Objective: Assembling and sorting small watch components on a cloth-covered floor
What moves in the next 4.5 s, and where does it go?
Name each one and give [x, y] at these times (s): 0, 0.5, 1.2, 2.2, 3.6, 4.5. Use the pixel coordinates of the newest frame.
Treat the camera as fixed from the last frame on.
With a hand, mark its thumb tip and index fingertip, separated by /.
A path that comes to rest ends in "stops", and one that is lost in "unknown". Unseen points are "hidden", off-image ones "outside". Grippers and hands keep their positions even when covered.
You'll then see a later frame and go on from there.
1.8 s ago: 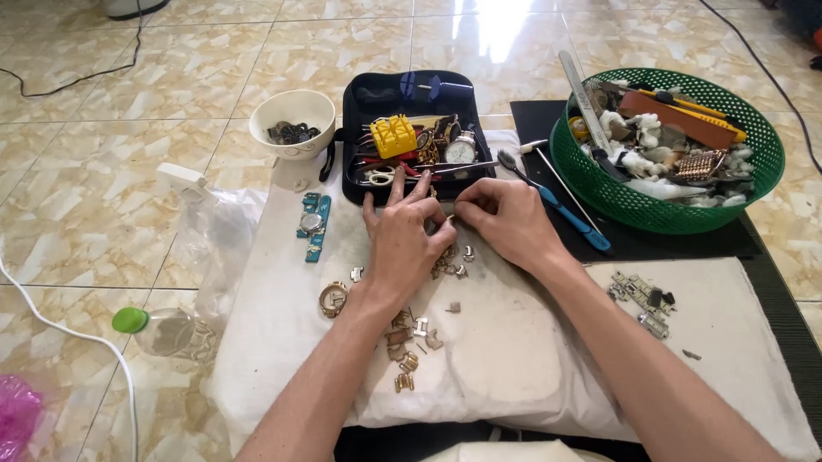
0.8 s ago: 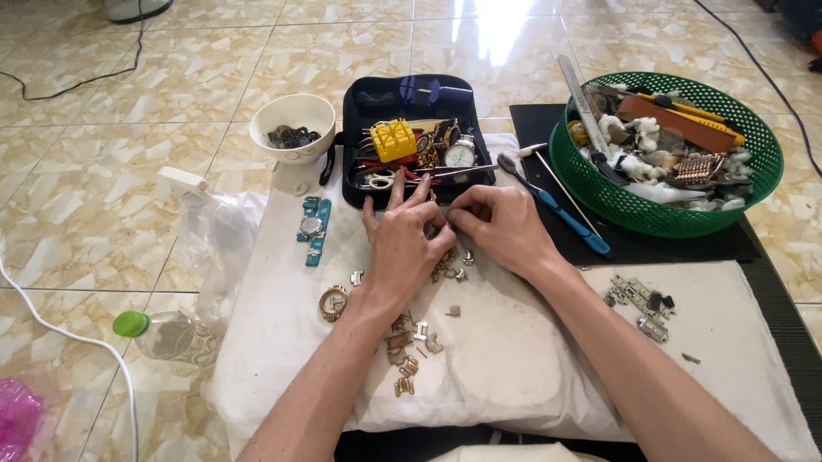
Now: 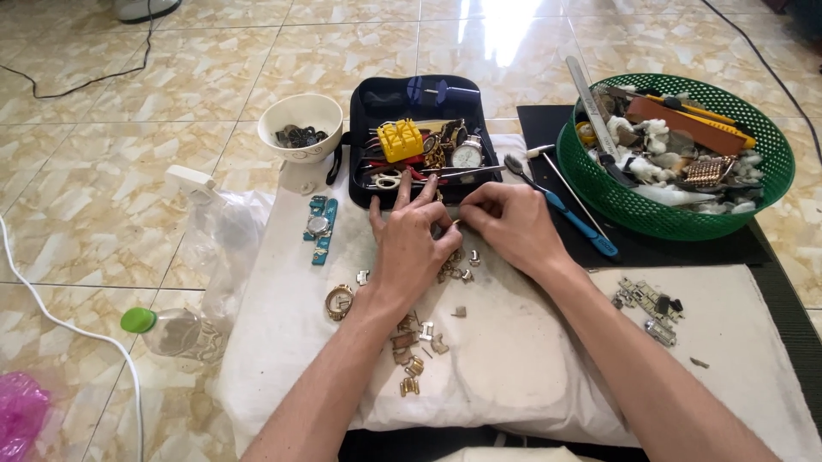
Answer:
left hand: [452, 233]/[453, 234] [452, 231]/[453, 234] [452, 231]/[455, 235] [451, 230]/[455, 219] [445, 220]/[446, 215] [457, 233]/[449, 224]

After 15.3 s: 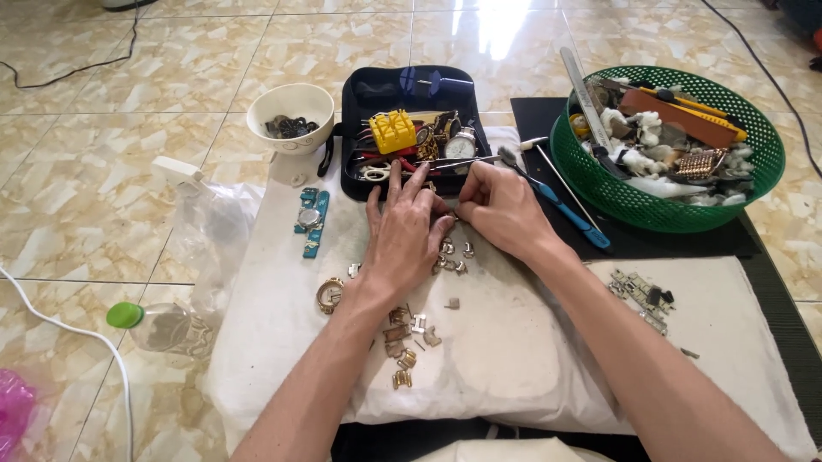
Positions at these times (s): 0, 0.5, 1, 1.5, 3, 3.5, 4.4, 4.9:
left hand: [451, 219]/[442, 214] [451, 219]/[442, 213] [457, 223]/[444, 215] [457, 228]/[454, 226] [451, 222]/[450, 214] stops
right hand: [464, 211]/[458, 202] [467, 208]/[461, 201] [475, 198]/[469, 191] [478, 194]/[478, 188] [469, 215]/[459, 206] [465, 216]/[457, 207] [470, 210]/[463, 202] [473, 204]/[465, 193]

